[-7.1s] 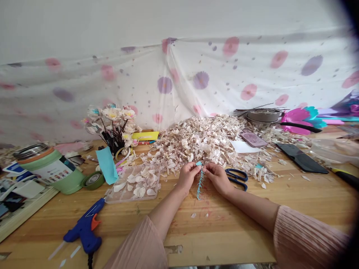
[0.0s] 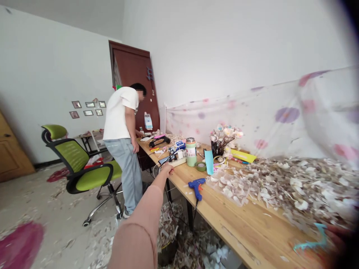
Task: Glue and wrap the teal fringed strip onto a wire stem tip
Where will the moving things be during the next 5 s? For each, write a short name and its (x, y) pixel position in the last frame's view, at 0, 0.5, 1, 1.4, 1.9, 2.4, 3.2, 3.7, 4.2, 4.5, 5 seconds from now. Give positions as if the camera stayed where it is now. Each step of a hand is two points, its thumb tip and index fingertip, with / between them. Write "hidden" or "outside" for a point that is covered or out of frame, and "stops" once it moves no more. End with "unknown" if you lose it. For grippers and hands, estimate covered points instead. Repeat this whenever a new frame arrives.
teal fringed paper strip: hidden hidden (312, 238) (316, 243) (315, 243) (314, 243) (316, 249) (317, 245) (321, 248) (318, 250) (318, 247)

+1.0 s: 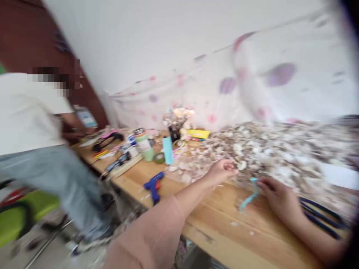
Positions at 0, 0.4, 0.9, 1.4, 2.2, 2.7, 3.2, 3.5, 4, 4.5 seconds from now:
teal fringed paper strip: (252, 195) (255, 198) (255, 200) (254, 201) (256, 206) (256, 202) (259, 204) stops
left hand: (238, 174)/(234, 164) (255, 183)/(254, 178) (260, 183)/(256, 185) (264, 186)/(258, 188) (266, 194)/(263, 195) (263, 189)/(261, 191) (266, 191)/(261, 195) (266, 192)/(260, 196) (264, 188)/(260, 192) (263, 191)/(260, 193)
right hand: (254, 179)/(253, 184) (259, 182)/(256, 186) (260, 181)/(257, 186) (258, 184)/(257, 187) (258, 182)/(267, 198) (260, 184)/(261, 190) (262, 183)/(268, 197) (260, 181)/(268, 198) (261, 182)/(261, 190) (262, 184)/(264, 193)

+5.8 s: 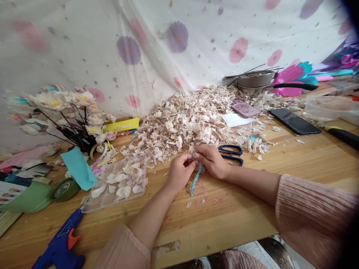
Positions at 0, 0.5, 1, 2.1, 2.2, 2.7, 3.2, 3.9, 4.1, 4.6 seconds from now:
teal fringed paper strip: (197, 175) (194, 172) (194, 171) (197, 172) (197, 172) (195, 171) (195, 171) (187, 172) stops
left hand: (198, 162)/(196, 166) (192, 155)/(192, 156) (192, 153)/(193, 157) (195, 156)/(194, 159) (194, 156)/(194, 158) (193, 154)/(194, 157) (193, 154)/(192, 156) (192, 153)/(191, 155) (192, 154)/(192, 156) (192, 156)/(192, 158)
right hand: (195, 153)/(202, 161) (193, 152)/(196, 159) (194, 152)/(196, 158) (194, 152)/(195, 158) (193, 152)/(196, 158) (193, 152)/(195, 158) (193, 154)/(193, 157) (192, 161)/(193, 163) (193, 153)/(193, 155) (192, 156)/(191, 157)

